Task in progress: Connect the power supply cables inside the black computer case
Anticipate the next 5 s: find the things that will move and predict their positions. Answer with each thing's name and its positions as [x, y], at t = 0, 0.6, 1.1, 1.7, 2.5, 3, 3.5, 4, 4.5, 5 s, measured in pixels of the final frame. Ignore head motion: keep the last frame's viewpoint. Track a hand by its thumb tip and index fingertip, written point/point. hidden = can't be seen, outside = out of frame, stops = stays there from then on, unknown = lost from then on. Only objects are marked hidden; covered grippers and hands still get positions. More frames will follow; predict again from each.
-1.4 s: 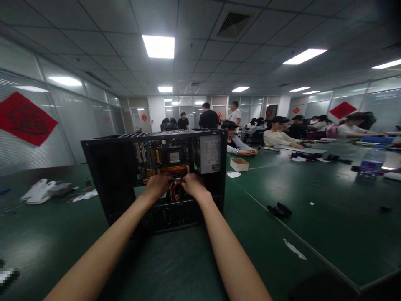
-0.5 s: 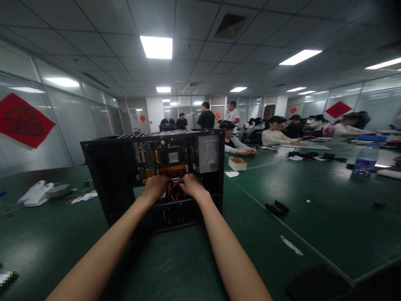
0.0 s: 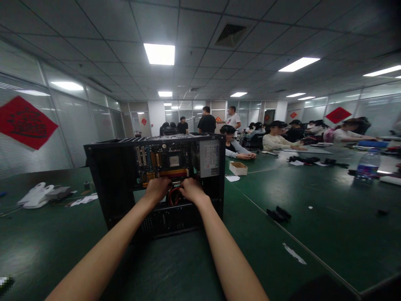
left hand: [170, 185]/[171, 185] [168, 183]/[169, 183] [175, 197]/[171, 202] [175, 196]/[172, 200] [172, 184]/[169, 189] stops
right hand: [180, 189]/[181, 189] [180, 184]/[179, 184] [181, 186]/[175, 183] [182, 185]/[183, 187] stops

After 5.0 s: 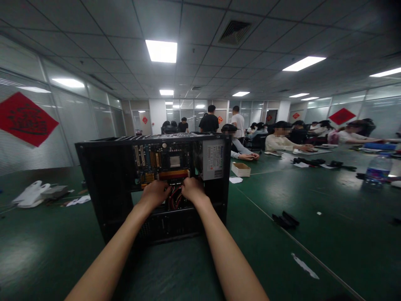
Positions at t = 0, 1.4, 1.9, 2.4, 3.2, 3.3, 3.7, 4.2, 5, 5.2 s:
left hand: [171, 187]/[169, 191] [166, 194]/[163, 205] [164, 217]/[166, 212] stops
right hand: [183, 187]/[184, 187] [189, 205]/[198, 208] [193, 208]/[200, 211] [193, 209]/[199, 211] [194, 209]/[198, 211] [194, 210]/[198, 211] [200, 211]/[205, 209] [202, 209]/[206, 206] [204, 209]/[209, 206] [203, 208]/[210, 208]

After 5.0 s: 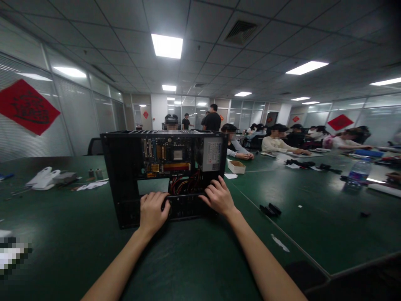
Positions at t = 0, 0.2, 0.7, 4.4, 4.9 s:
black computer case: [168, 176] [168, 176] [169, 177] [152, 188] [159, 175]
left hand: [168, 200]/[169, 196] [168, 199]/[169, 196] [169, 190]/[170, 193] unknown
right hand: [201, 195]/[206, 193] [201, 195]/[206, 195] [199, 195]/[207, 196] [113, 238]/[122, 229] [162, 216]/[169, 211]

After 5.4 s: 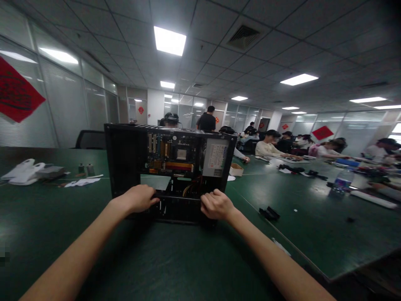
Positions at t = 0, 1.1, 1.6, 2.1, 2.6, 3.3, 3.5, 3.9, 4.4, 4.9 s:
black computer case: [170, 174] [175, 181] [172, 172] stops
multicolored power cable bundle with connector: [190, 189] [190, 189] [190, 189] [187, 187] [181, 187] [188, 168] [186, 166] [193, 157] [192, 158] [193, 160]
left hand: [159, 200]/[151, 201] [168, 207]/[160, 203] [167, 208]/[161, 204] [167, 208]/[163, 203] [173, 204]/[164, 192] [189, 175]/[188, 162] [189, 175]/[188, 165] [183, 167]/[181, 154] [186, 168]/[185, 148] [189, 167]/[187, 144]
right hand: [202, 202]/[205, 204] [203, 197]/[207, 197] [202, 198]/[207, 199] [181, 195]/[182, 193] [175, 176]/[175, 182] [184, 175]/[195, 190] [181, 175]/[195, 185] [189, 155]/[190, 164] [190, 151]/[194, 165] [192, 151]/[195, 166]

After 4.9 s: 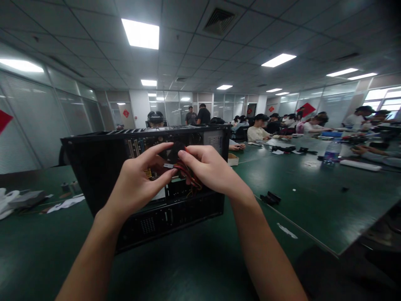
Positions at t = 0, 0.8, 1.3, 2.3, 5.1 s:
multicolored power cable bundle with connector: [180, 165] [178, 169] [178, 169] [175, 181] [190, 167]
left hand: [177, 172]/[172, 146] [175, 182]/[174, 153] [172, 184]/[175, 155] [172, 194]/[175, 165] [179, 174]/[176, 144]
right hand: [177, 153]/[184, 169] [174, 180]/[174, 180] [176, 180]/[175, 182] [177, 191]/[169, 190] [184, 175]/[184, 175]

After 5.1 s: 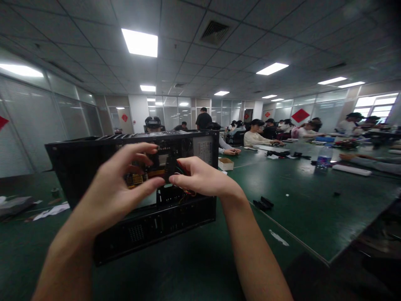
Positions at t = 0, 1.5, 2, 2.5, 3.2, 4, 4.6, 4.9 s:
multicolored power cable bundle with connector: [175, 174] [165, 184] [168, 185] [171, 187] [164, 188] [166, 193] [167, 193] [168, 196]
left hand: [162, 181]/[160, 151] [160, 195]/[159, 171] [166, 195]/[165, 171] [167, 194]/[166, 171] [158, 186]/[162, 173] [160, 191]/[169, 187] [161, 188]/[164, 188] [161, 189]/[163, 189]

